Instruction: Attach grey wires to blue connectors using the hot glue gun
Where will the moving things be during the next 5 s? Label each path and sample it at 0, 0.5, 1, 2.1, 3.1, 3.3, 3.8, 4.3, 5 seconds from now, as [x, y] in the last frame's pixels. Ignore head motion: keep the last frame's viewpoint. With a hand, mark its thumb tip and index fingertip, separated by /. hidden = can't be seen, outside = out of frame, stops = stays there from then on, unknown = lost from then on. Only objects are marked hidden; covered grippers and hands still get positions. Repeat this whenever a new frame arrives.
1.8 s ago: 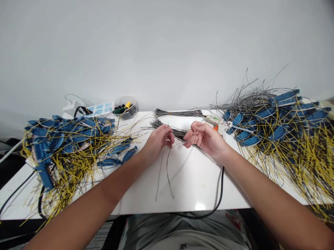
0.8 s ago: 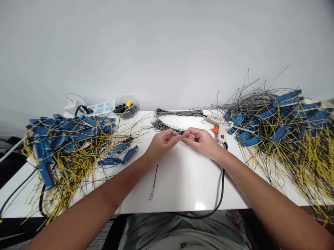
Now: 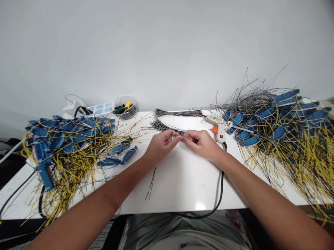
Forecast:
few thin grey wires: [155, 169] [155, 170] [155, 171] [196, 168] [194, 168] [192, 171] [189, 173] [190, 177] [190, 176]
left hand: [181, 138]/[179, 141] [182, 138]/[180, 140] [182, 140]/[182, 139] [181, 139]/[183, 137] [181, 139]/[182, 140] [183, 142]/[184, 141] [145, 121]/[146, 118] [45, 162]/[39, 166] [34, 130]/[33, 135]
right hand: [184, 141]/[185, 144] [187, 141]/[188, 145] [189, 140]/[189, 143] [185, 140]/[185, 145] [184, 142]/[186, 144] [185, 142]/[187, 145] [185, 138]/[188, 142] [187, 137]/[186, 136] [187, 136]/[187, 140]

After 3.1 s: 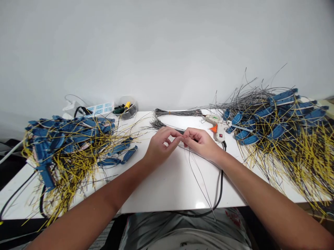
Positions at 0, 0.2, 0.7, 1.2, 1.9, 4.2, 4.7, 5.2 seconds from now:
few thin grey wires: [194, 167] [192, 170] [189, 174] [190, 178] [190, 177] [191, 174] stops
blue connector with yellow and black leads: hidden hidden hidden hidden hidden outside [191, 128] [189, 132]
left hand: [181, 139]/[182, 139] [183, 141]/[184, 141] [145, 121]/[146, 118] [46, 162]/[40, 166] [34, 130]/[34, 135] unknown
right hand: [184, 141]/[186, 144] [185, 142]/[187, 144] [185, 138]/[188, 142] [187, 136]/[186, 136] [187, 136]/[187, 139] [191, 127]/[185, 135] [192, 134]/[190, 128] [190, 137]/[188, 130]

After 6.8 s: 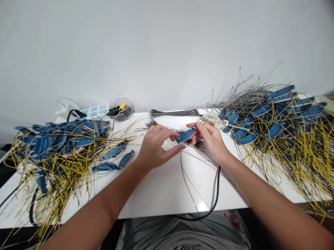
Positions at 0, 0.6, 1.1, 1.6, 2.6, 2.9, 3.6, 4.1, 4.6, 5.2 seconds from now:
blue connector with yellow and black leads: [186, 135] [196, 145] [185, 138] [178, 132] [187, 135] [180, 142] [169, 132] stops
white hot glue gun with orange trigger: [213, 121] [213, 121] [213, 121] [213, 121] [213, 121] [213, 121] [214, 124] [213, 119] [247, 95] [264, 75]
left hand: [182, 144]/[180, 138] [193, 149]/[193, 148] [187, 141]/[188, 137] [180, 135]/[182, 127] [181, 140]/[188, 131] [185, 139]/[187, 138] [179, 133]/[173, 136] stops
right hand: [198, 122]/[187, 127] [193, 130]/[180, 133] [193, 138]/[185, 132] [196, 126]/[190, 127] [194, 129]/[192, 139] [189, 137]/[189, 145] [215, 119]/[222, 134] [212, 124]/[217, 131] [254, 101]/[250, 122] [246, 85]/[233, 96]

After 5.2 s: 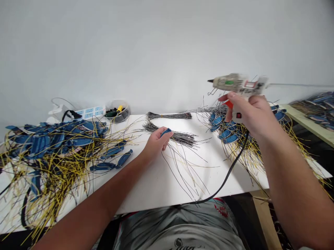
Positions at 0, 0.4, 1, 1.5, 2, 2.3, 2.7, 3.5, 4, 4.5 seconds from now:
white hot glue gun with orange trigger: [239, 87] [201, 119] [188, 131] stops
right hand: [227, 94]/[219, 102] [195, 125]/[192, 131] [186, 138]/[184, 141] [186, 137]/[185, 143] [186, 137]/[183, 141] [186, 137]/[185, 143] [186, 138]/[185, 143] [186, 137]/[184, 142] [186, 138]/[183, 141] [186, 140]/[182, 139]

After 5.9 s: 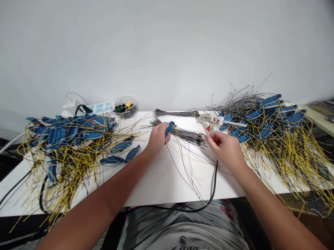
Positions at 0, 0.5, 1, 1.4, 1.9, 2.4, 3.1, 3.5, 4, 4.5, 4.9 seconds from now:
few thin grey wires: [187, 170] [187, 170] [187, 170] [187, 170] [187, 170] [187, 170] [187, 170] [186, 169] [188, 159] [190, 158] [186, 162]
blue connector with yellow and black leads: [169, 128] [169, 127] [169, 127] [170, 127] [170, 128] [170, 127] [170, 127] [171, 129] [172, 130] [175, 131] [175, 134]
white hot glue gun with orange trigger: [210, 122] [213, 123] [242, 103] [278, 79] [208, 117] [212, 118] [209, 117] stops
left hand: [168, 124]/[176, 127] [168, 122]/[176, 126] [169, 122]/[176, 126] [169, 122]/[177, 126] [169, 122]/[177, 126] [170, 122]/[178, 127] [169, 122]/[178, 126] [171, 123]/[179, 128] [172, 125]/[180, 129] [175, 127]/[180, 132] [176, 130]/[179, 134]
right hand: [207, 137]/[211, 143] [206, 130]/[216, 139] unknown

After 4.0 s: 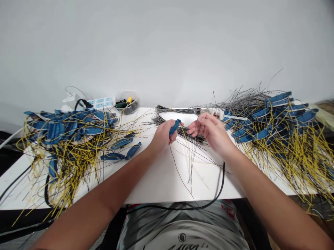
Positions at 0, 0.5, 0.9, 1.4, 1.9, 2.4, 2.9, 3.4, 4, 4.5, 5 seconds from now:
few thin grey wires: [192, 158] [194, 156] [190, 159] [190, 159] [190, 159] [190, 159] [186, 159] stops
blue connector with yellow and black leads: [175, 127] [177, 129] [178, 132] [178, 131] [181, 129] [182, 127] [186, 129] stops
left hand: [175, 122]/[183, 126] [178, 124]/[183, 130] [179, 128]/[182, 132] [179, 124]/[184, 130] [182, 126]/[185, 131] [184, 127]/[186, 131] [186, 132]/[188, 131] [188, 134]/[187, 132] [186, 133]/[184, 132] stops
right hand: [198, 119]/[200, 123] [192, 125]/[194, 136] [188, 128]/[193, 139] [188, 130]/[190, 140] [189, 130]/[188, 140] [188, 132]/[191, 141] [188, 135]/[193, 143] [188, 135]/[190, 143] [187, 135]/[189, 142] [187, 135]/[192, 143] [188, 134]/[192, 142]

